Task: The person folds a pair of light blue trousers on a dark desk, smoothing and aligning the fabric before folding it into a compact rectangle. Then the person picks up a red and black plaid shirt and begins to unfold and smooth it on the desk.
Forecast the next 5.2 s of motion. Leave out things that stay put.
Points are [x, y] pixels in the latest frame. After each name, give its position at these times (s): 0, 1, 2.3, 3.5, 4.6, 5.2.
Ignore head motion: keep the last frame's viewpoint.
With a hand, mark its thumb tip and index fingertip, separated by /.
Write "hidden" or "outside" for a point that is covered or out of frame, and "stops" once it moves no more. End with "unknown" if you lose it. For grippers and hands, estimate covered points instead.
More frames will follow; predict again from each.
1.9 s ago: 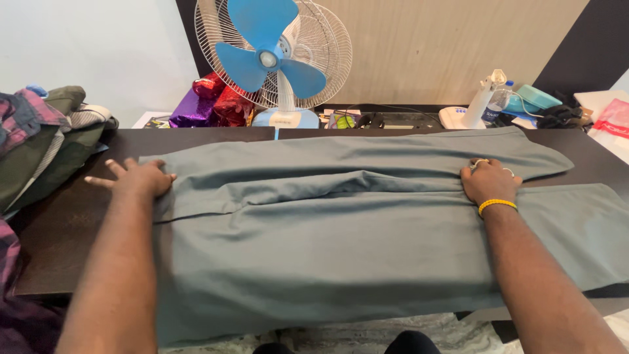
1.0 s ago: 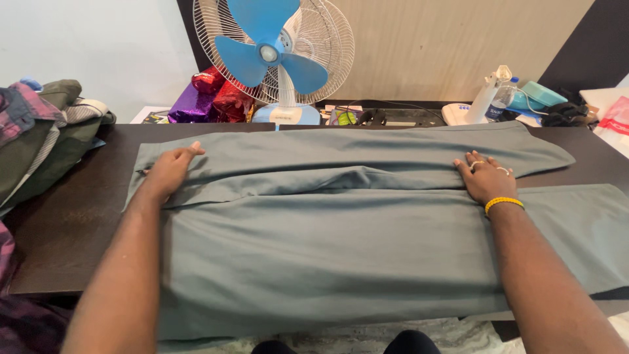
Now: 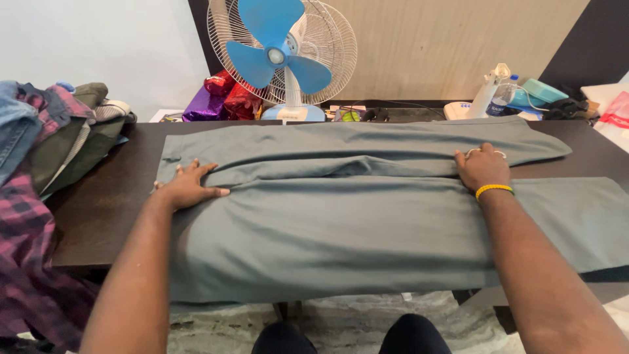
light blue-grey trousers: [349, 202] [342, 195] [346, 198] [348, 174] [339, 185] [342, 189]
left hand: [224, 198]/[210, 167] [232, 191]/[215, 173] [278, 242]/[256, 205] [131, 198]/[142, 181] [175, 181]/[175, 206] [220, 156]/[215, 153]
right hand: [457, 153]/[468, 159] [425, 177]/[440, 160] [414, 252]/[408, 210] [477, 183]/[467, 171] [480, 171]/[477, 167] [425, 175]/[440, 174]

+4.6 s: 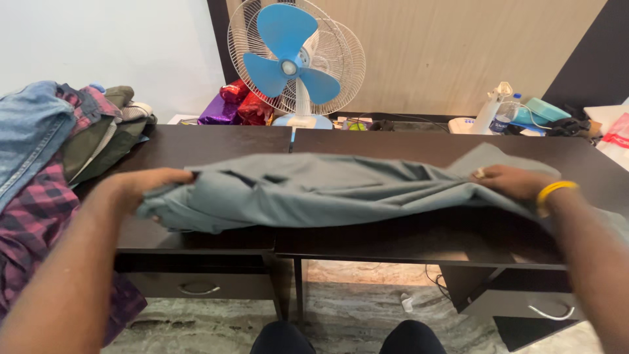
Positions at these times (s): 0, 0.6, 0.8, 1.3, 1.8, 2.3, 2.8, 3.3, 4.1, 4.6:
light blue-grey trousers: [344, 189] [346, 192] [350, 191] [333, 192] [343, 188] [339, 183] [343, 181] [346, 177] [323, 195] [331, 193]
left hand: [190, 180]/[189, 204] [233, 157]/[229, 155] [266, 188]/[241, 178] [230, 187]/[222, 170] [344, 178]/[336, 175] [272, 158]/[263, 154] [173, 215]/[173, 184] [192, 201]/[196, 178] [147, 205]/[130, 208] [127, 191]/[109, 183]
right hand: [480, 180]/[477, 177] [427, 182]/[441, 182] [441, 194]/[442, 170] [518, 198]/[510, 181] [463, 184]/[469, 176] [502, 193]/[515, 179] [441, 193]/[435, 181] [377, 189]/[361, 175] [321, 188]/[323, 185] [439, 180]/[443, 169]

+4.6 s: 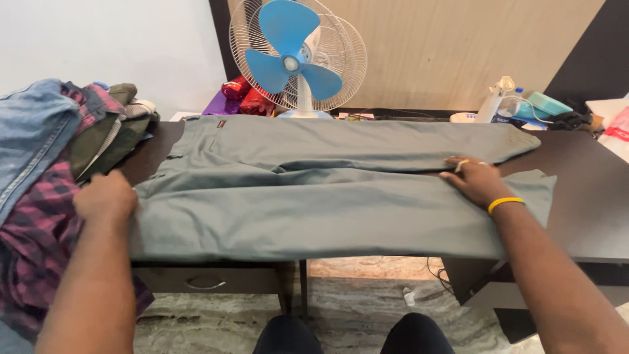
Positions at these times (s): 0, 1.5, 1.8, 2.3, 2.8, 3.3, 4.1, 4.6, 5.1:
light blue-grey trousers: [334, 189] [331, 187] [335, 182] [327, 178] [348, 177] [354, 180] [353, 186] [342, 194] [347, 195]
left hand: [132, 187]/[115, 179] [421, 204]/[422, 191] [426, 205]/[421, 182] [394, 162]/[399, 150] [346, 160]/[339, 151] [337, 144]/[317, 152] [229, 166]/[214, 154] [200, 178]/[193, 166] [187, 180]/[191, 166]
right hand: [443, 175]/[447, 164] [575, 179]/[599, 178] [621, 185]/[610, 175] [566, 173]/[580, 158] [457, 163]/[468, 146] [541, 157]/[538, 158] [488, 165]/[493, 154] [491, 196]/[488, 171] [485, 173]/[487, 167]

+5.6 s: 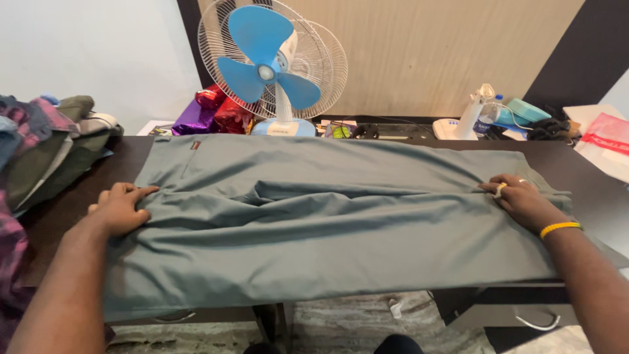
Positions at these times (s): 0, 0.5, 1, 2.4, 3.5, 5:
light blue-grey trousers: [329, 214] [326, 223] [313, 209] [336, 204] [328, 197] [340, 197]
left hand: [144, 217]/[153, 190] [108, 197]/[110, 188] [41, 144]/[47, 146] [305, 176]/[302, 164] [288, 143]/[285, 143] [209, 185]/[199, 172]
right hand: [497, 198]/[480, 185] [530, 183]/[523, 174] [580, 132]/[586, 128] [417, 176]/[423, 172] [504, 156]/[521, 156] [454, 185]/[478, 173]

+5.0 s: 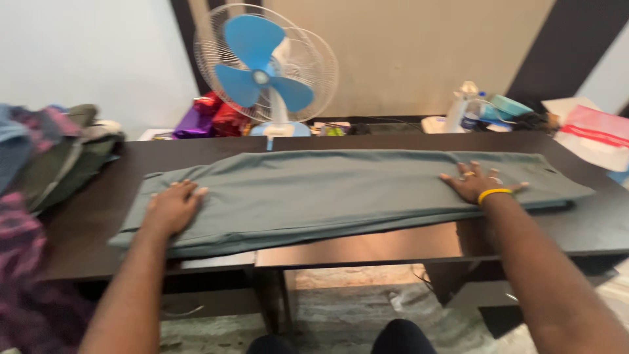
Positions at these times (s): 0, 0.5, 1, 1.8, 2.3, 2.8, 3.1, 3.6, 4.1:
light blue-grey trousers: [334, 195] [341, 191] [340, 196] [332, 204] [325, 205] [316, 204] stops
left hand: [208, 190]/[197, 179] [212, 239]/[209, 199] [124, 248]/[135, 231] [94, 262]/[113, 244] [120, 207]/[136, 200] [207, 207]/[184, 194] [166, 208]/[142, 198] [272, 192]/[258, 177] [247, 180]/[217, 170]
right hand: [439, 175]/[460, 162] [249, 239]/[231, 212] [221, 238]/[201, 228] [224, 251]/[198, 250] [237, 221]/[217, 204] [277, 201]/[295, 177] [345, 181]/[355, 163] [437, 181]/[456, 167] [499, 200]/[522, 188]

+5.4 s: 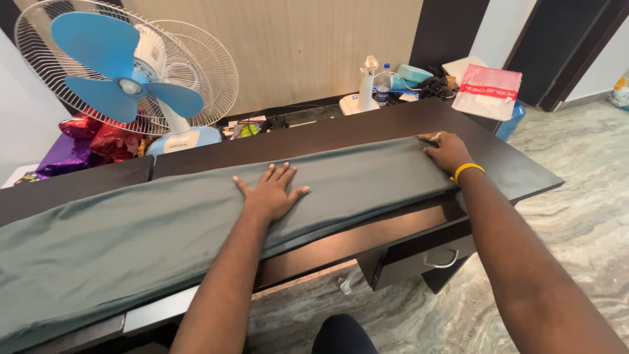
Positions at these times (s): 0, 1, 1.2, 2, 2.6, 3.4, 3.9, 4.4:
light blue-grey trousers: [206, 224] [216, 223] [216, 223] [205, 229] [205, 232] [204, 236] [202, 234] [199, 234]
left hand: [305, 190]/[291, 169] [218, 200]/[193, 180] [157, 208]/[128, 194] [250, 258]/[268, 243] [210, 279]/[207, 264] [262, 262]/[251, 259] [263, 263]/[249, 263] [269, 265]/[249, 263]
right hand: [425, 148]/[419, 135] [365, 163]/[379, 145] [400, 153]/[418, 143] [300, 244]/[279, 241] [337, 234]/[338, 221] [294, 236]/[286, 233] [412, 199]/[401, 197] [432, 198]/[433, 181]

